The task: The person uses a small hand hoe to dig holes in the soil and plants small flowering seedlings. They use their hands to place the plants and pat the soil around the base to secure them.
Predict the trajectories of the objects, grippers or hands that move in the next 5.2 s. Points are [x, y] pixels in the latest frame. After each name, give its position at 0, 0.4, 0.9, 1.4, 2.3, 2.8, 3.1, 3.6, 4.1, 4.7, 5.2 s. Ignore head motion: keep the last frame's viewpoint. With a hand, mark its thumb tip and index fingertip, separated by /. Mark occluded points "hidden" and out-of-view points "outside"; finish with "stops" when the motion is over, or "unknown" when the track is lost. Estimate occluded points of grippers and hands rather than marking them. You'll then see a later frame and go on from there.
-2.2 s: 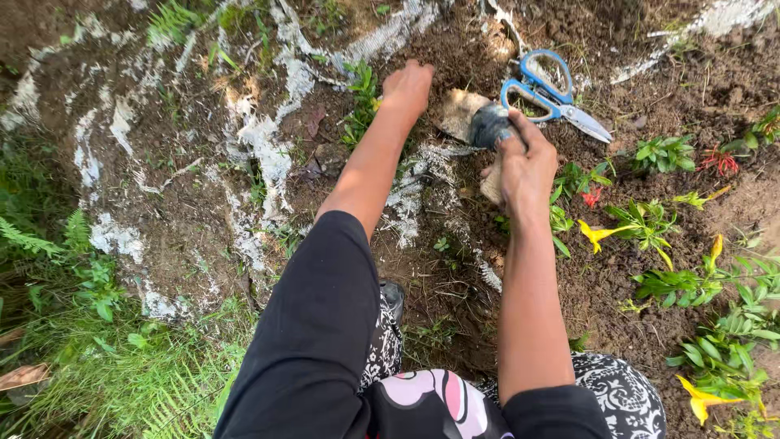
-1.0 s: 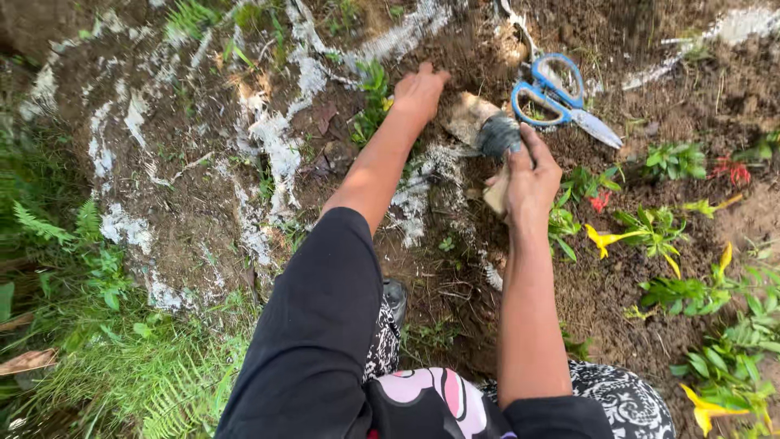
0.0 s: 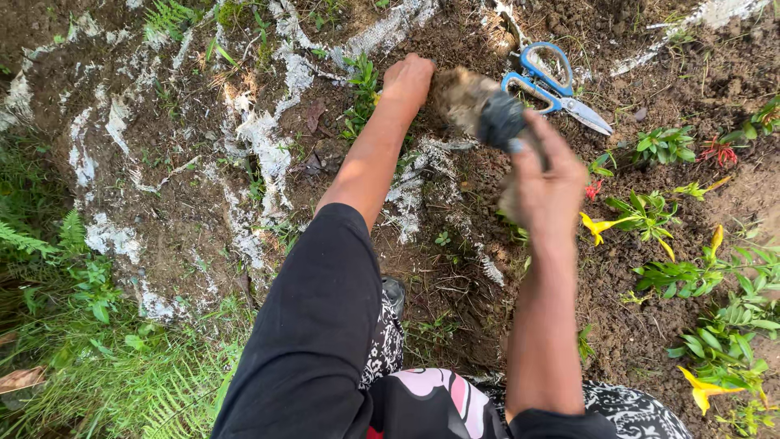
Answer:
hand hoe with wooden handle and black wrap: [501, 123] [485, 132] [489, 140] [482, 136] [506, 127] [487, 128] [503, 130] [479, 144] [484, 149] [470, 136] [492, 128]
left hand: [415, 82]/[429, 74] [409, 99]/[423, 73] [411, 91]/[423, 80] [404, 93]/[417, 81] [407, 90]/[411, 79] [405, 94]/[406, 85] [402, 95]/[407, 87] [407, 96]/[423, 72] [417, 96]/[413, 89] [416, 89]/[424, 79] [400, 91]/[406, 85]
right hand: [522, 151]/[535, 113] [499, 137]/[508, 106] [510, 159]/[520, 132] [498, 142]/[505, 117] [522, 155]/[551, 113] [495, 153]/[517, 120] [521, 154]/[537, 118] [497, 164]/[507, 140] [503, 173]/[513, 148] [483, 167]/[500, 132] [508, 152]/[522, 124]

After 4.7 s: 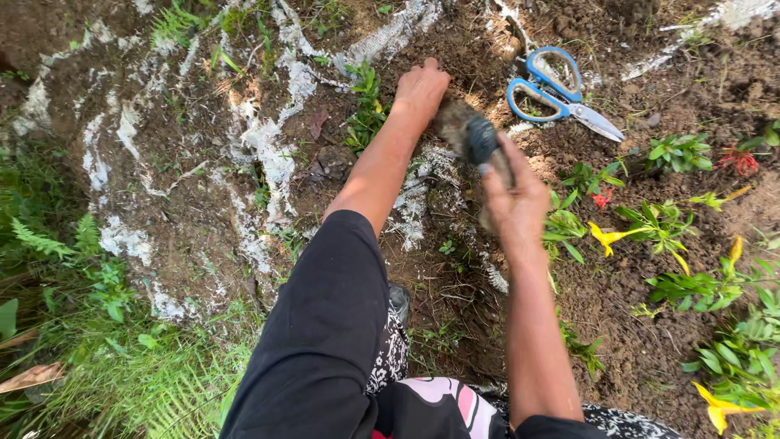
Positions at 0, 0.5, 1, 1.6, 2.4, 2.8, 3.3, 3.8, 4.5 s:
hand hoe with wooden handle and black wrap: [479, 141] [502, 133] [497, 147] [498, 159] [549, 149] [455, 142] [565, 134] [512, 140] [492, 140]
left hand: [425, 92]/[432, 82] [409, 94]/[414, 88] [426, 99]/[431, 96] [405, 74]/[407, 73] [424, 95]/[425, 88] [426, 89]/[427, 82] [423, 95]/[421, 89] [425, 89]/[423, 79] [423, 87]/[434, 81]
right hand: [492, 173]/[509, 138] [518, 157]/[532, 129] [521, 163]/[529, 141] [524, 165]/[521, 144] [559, 176]/[578, 129] [464, 196]/[474, 158] [567, 165]/[592, 103] [532, 173]/[547, 136] [515, 163]/[526, 132]

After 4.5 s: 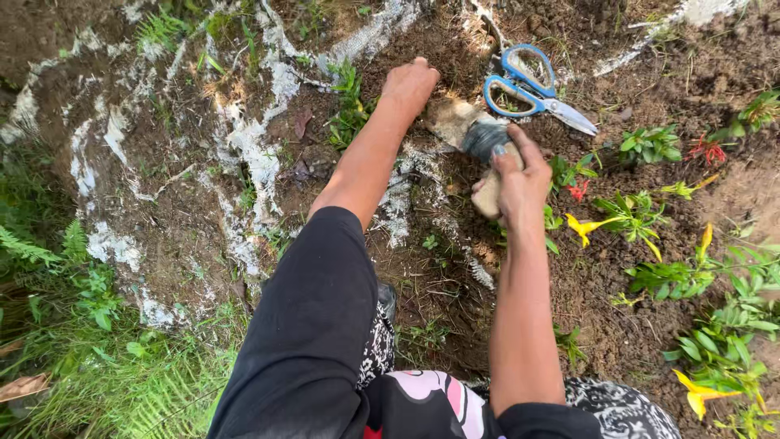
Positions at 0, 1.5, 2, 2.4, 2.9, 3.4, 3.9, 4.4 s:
hand hoe with wooden handle and black wrap: [484, 141] [479, 144] [507, 140] [475, 135] [462, 133] [475, 147] [470, 177] [447, 186]
small green leafy seedling: [346, 104] [346, 104] [346, 104] [346, 104] [346, 104] [346, 104] [377, 100] [434, 98]
left hand: [416, 90]/[427, 84] [413, 103]/[429, 88] [418, 90]/[420, 86] [412, 104]/[424, 93] [418, 93]/[422, 85] [385, 111]/[385, 107] [386, 81]/[372, 56] [436, 67]/[442, 37]
right hand: [506, 163]/[517, 133] [492, 152]/[511, 106] [522, 177]/[544, 127] [474, 163]/[496, 126] [476, 179]/[480, 131] [490, 183]/[503, 138] [502, 217]/[499, 166] [476, 201]/[474, 163]

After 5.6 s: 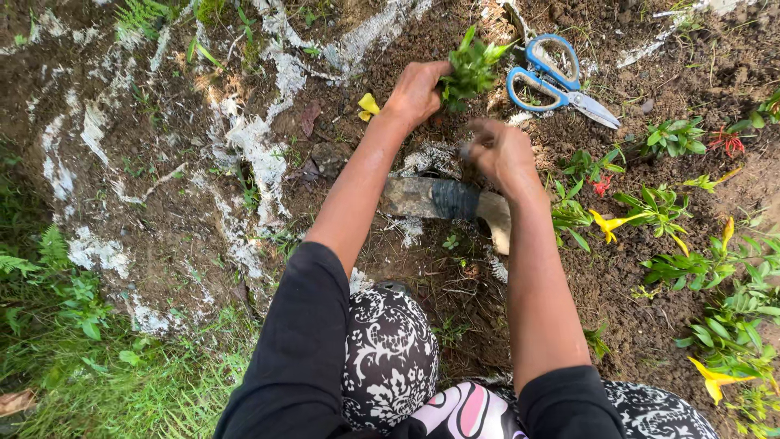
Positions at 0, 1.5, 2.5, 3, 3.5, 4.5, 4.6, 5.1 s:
hand hoe with wooden handle and black wrap: [453, 200] [453, 200] [453, 200] [454, 202] [486, 210] [525, 141] [554, 136] [537, 115]
small green leafy seedling: [470, 71] [456, 72] [446, 76] [464, 92] [478, 125] [450, 117] [449, 115] [450, 139]
left hand: [423, 90]/[453, 75] [396, 90]/[427, 72] [424, 120]/[417, 93] [426, 116]/[424, 90] [442, 127]/[440, 78] [435, 111]/[428, 97] [433, 112]/[422, 102] [428, 127]/[425, 64]
right hand: [469, 135]/[464, 125] [481, 74]/[472, 76] [475, 95]/[466, 88] [472, 218]/[486, 180] [508, 229]/[515, 196] [532, 156]/[550, 119] [559, 160]/[586, 112] [545, 127]/[554, 97]

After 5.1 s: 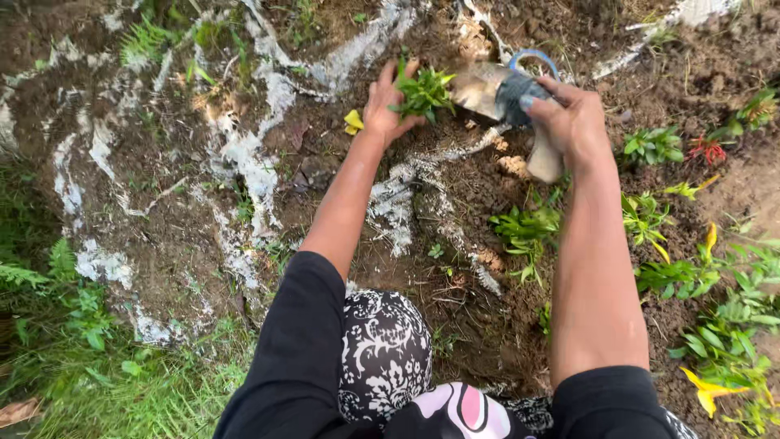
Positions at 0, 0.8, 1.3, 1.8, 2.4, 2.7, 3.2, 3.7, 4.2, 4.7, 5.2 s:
hand hoe with wooden handle and black wrap: [518, 99] [495, 88] [541, 106] [511, 114] [499, 106] [496, 105] [470, 116] [483, 107] [509, 108] [493, 125] [489, 120]
left hand: [417, 122]/[413, 58] [411, 128]/[400, 85] [410, 126]/[392, 92] [412, 120]/[398, 92] [406, 127]/[392, 96] [400, 117]/[392, 87] [400, 105]/[381, 92] [396, 138]/[396, 81] [394, 129]/[388, 96] [396, 122]/[395, 101] [397, 125]/[393, 106]
right hand: [526, 111]/[534, 83] [491, 123]/[505, 76] [547, 115]/[550, 64] [527, 122]/[537, 91] [492, 130]/[506, 92] [504, 141]/[517, 93] [490, 143]/[480, 99] [494, 137]/[499, 83] [507, 145]/[526, 85] [501, 151]/[515, 102] [481, 150]/[494, 107]

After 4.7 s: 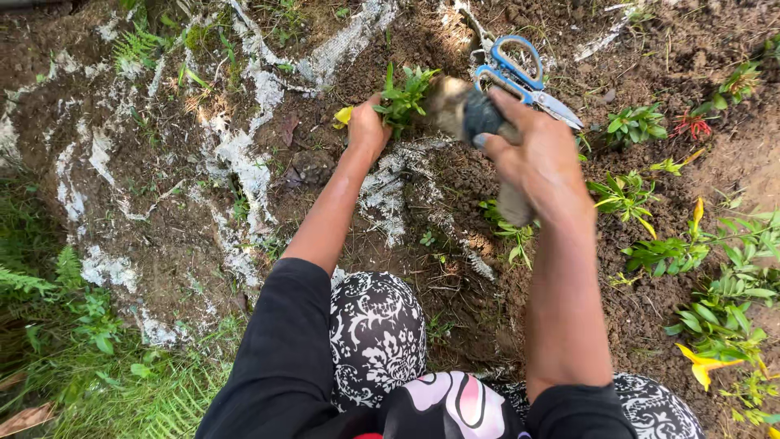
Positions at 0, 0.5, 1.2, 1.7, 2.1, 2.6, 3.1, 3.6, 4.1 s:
hand hoe with wooden handle and black wrap: [480, 118] [478, 114] [433, 148] [475, 109] [486, 103] [498, 99] [497, 113] [497, 113] [475, 101]
left hand: [389, 118]/[388, 96] [390, 121]/[386, 102] [350, 139]/[350, 121] [371, 125]/[376, 96] [385, 76]/[416, 45] [386, 116]/[410, 73] [366, 133]/[392, 70] [376, 143]/[404, 96] [388, 114]/[390, 114]
right hand: [488, 144]/[502, 94] [471, 144]/[483, 100] [440, 183]/[441, 135] [468, 143]/[486, 94] [490, 135]/[502, 87] [508, 139]/[524, 91] [447, 113]/[437, 104] [438, 119]/[425, 122] [470, 134]/[463, 102]

